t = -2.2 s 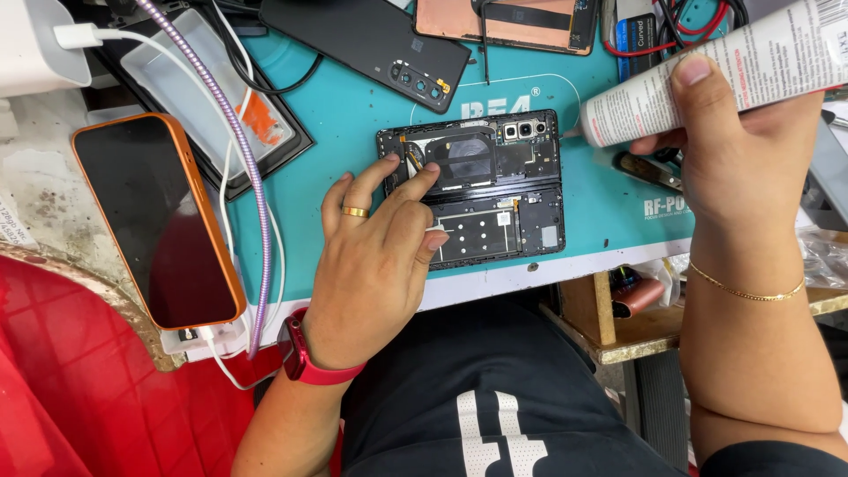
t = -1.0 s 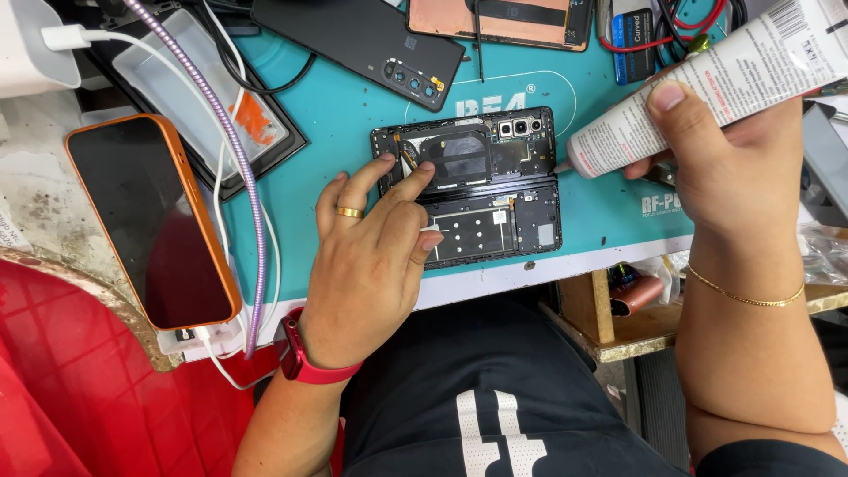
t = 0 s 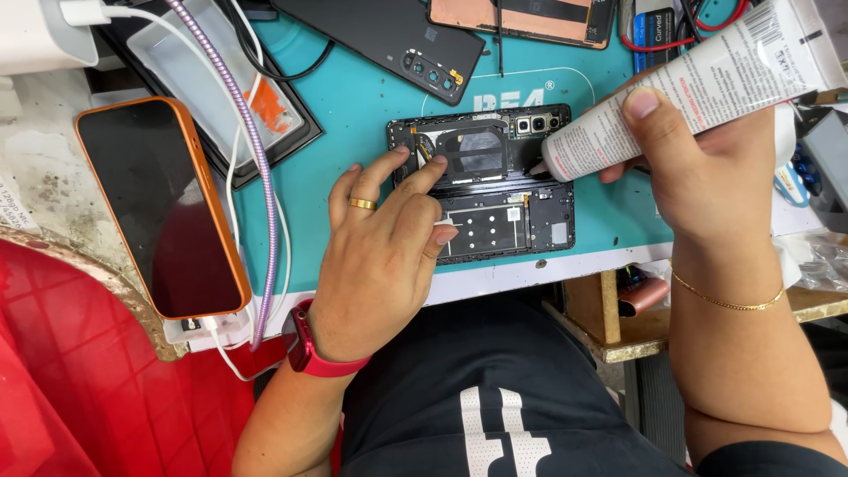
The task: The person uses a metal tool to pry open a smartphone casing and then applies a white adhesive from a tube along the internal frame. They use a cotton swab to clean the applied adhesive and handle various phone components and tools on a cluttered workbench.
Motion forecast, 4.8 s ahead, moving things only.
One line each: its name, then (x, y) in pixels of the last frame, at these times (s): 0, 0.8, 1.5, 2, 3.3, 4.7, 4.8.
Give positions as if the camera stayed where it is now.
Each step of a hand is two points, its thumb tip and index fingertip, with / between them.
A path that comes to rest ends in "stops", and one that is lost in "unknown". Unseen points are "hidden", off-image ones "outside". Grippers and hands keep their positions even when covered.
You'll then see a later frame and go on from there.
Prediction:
white adhesive tube: (689, 91) (639, 97) (576, 97) (550, 100) (605, 113) (540, 439) (540, 443)
small white tube cap with pin: hidden (383, 218) (333, 229) (327, 230) (328, 231) (662, 463) (660, 472)
left hand: (448, 221)/(426, 233) (368, 231)/(378, 223) (306, 247)/(336, 232) (300, 249)/(334, 230) (301, 254)/(335, 232) outside outside
right hand: (629, 91)/(619, 131) (582, 95)/(570, 128) (516, 100)/(512, 140) (490, 102)/(487, 139) (562, 120)/(548, 124) (672, 469)/(666, 457) (670, 476)/(661, 472)

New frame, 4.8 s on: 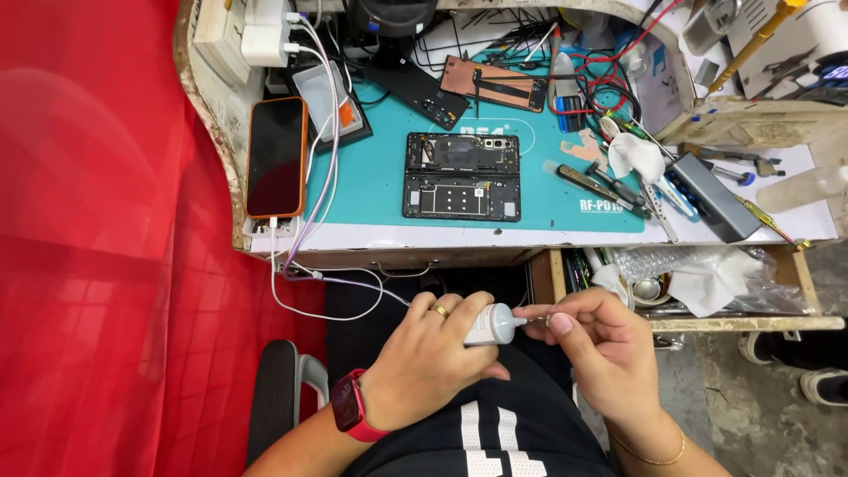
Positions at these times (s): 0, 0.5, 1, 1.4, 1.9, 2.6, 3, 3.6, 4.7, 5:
white adhesive tube: (477, 327) (467, 320) (477, 327) (515, 308) (731, 313) hidden hidden (695, 233) stops
small white tube cap with pin: (551, 319) (529, 313) (558, 310) (579, 309) hidden hidden hidden hidden hidden hidden
crumpled white wipe: (636, 156) (636, 156) (636, 156) (636, 156) (636, 156) (636, 156) (636, 155) (542, 201) (603, 211) (800, 176)
left hand: (511, 375)/(477, 355) (498, 366)/(467, 347) (501, 378)/(470, 356) (552, 348)/(523, 326) (464, 245)/(453, 241) (380, 184)/(377, 183) (383, 186)/(378, 182) stops
right hand: (556, 318)/(553, 322) (535, 312)/(532, 317) (508, 321)/(535, 327) (571, 314)/(571, 314) (778, 321)/(766, 293) (669, 244)/(676, 218) (645, 154)/(656, 135) (548, 187)/(544, 184) (615, 194)/(601, 192) (786, 152)/(778, 153)

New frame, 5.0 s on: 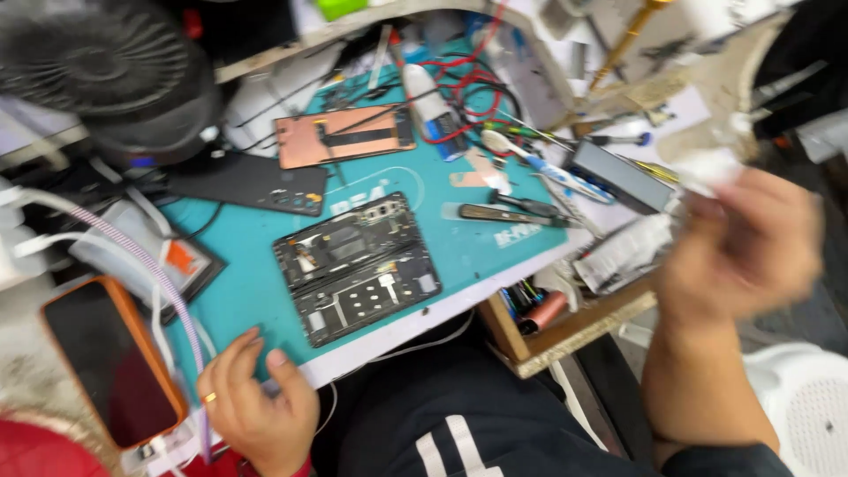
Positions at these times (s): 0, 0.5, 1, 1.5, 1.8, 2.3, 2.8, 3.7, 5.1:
crumpled white wipe: (709, 170) (541, 139) (541, 139) (541, 139) (541, 139) (541, 139) (541, 139) (541, 139) hidden
clear plastic bag of white wipes: (673, 241) (686, 239) (681, 239) (678, 234) (763, 268) (637, 283) (604, 285) (525, 386) (525, 386)
right hand: (699, 182)/(689, 178) (692, 248)/(678, 241) (713, 227)/(704, 229) (724, 242)/(724, 243) (826, 271)/(830, 268) (699, 289)/(690, 288) (625, 304)/(614, 258) (491, 252)/(487, 245) (393, 72)/(400, 72)

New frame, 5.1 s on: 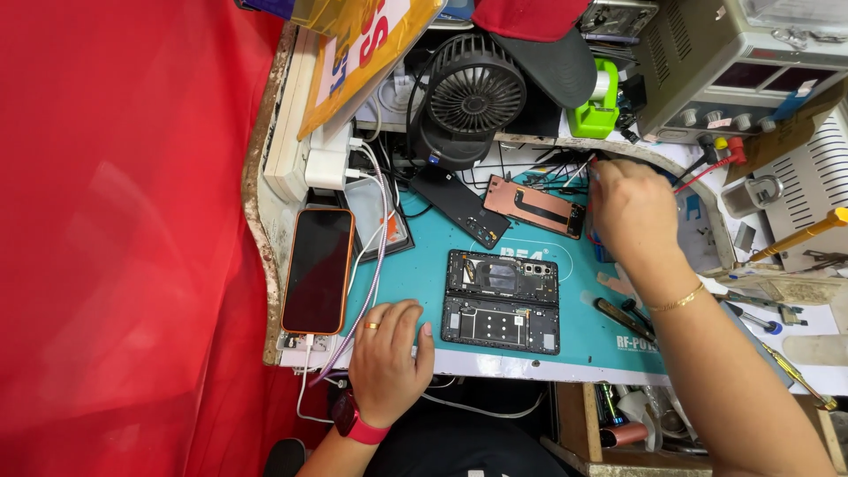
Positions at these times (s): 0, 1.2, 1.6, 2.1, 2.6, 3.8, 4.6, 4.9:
copper-backed phone display panel: (534, 207) (538, 197) (568, 197) (627, 222) (690, 264) (607, 220) stops
rose-gold vape device: (623, 435) (623, 435) (623, 435) (623, 435) (623, 435) (570, 418) (324, 388) outside
left hand: (426, 325)/(421, 311) (424, 326)/(421, 313) (424, 326)/(421, 313) (422, 329)/(421, 317) (604, 466)/(585, 444) (572, 427)/(575, 410) (328, 383)/(327, 381) outside
right hand: (598, 188)/(603, 190) (566, 223)/(560, 200) (618, 208)/(594, 201) (656, 251)/(632, 215) (714, 316)/(701, 254) (613, 266)/(629, 226) (609, 267)/(627, 235) unknown

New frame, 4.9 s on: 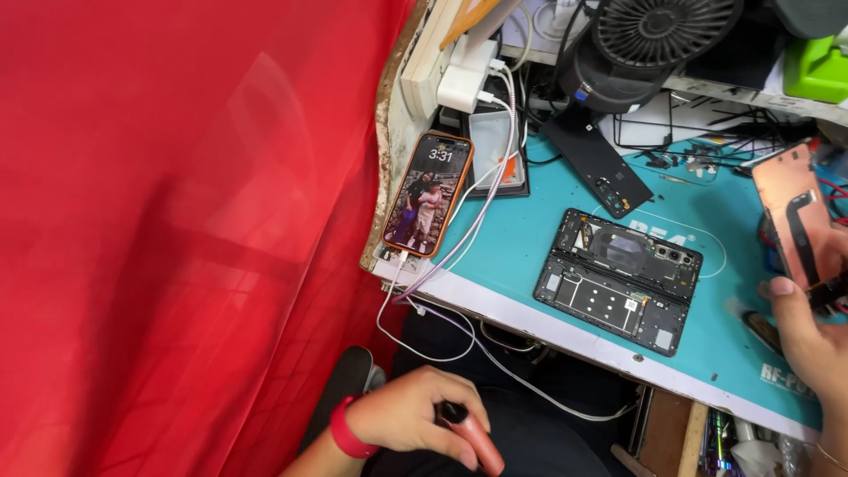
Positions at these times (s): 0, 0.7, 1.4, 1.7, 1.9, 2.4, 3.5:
copper-backed phone display panel: (807, 220) (813, 218) (836, 218) (845, 217) outside (823, 217) (798, 225)
rose-gold vape device: (474, 440) hidden hidden hidden hidden hidden (730, 430)
left hand: (474, 463)/(485, 431) outside outside outside outside outside (400, 259)/(398, 256)

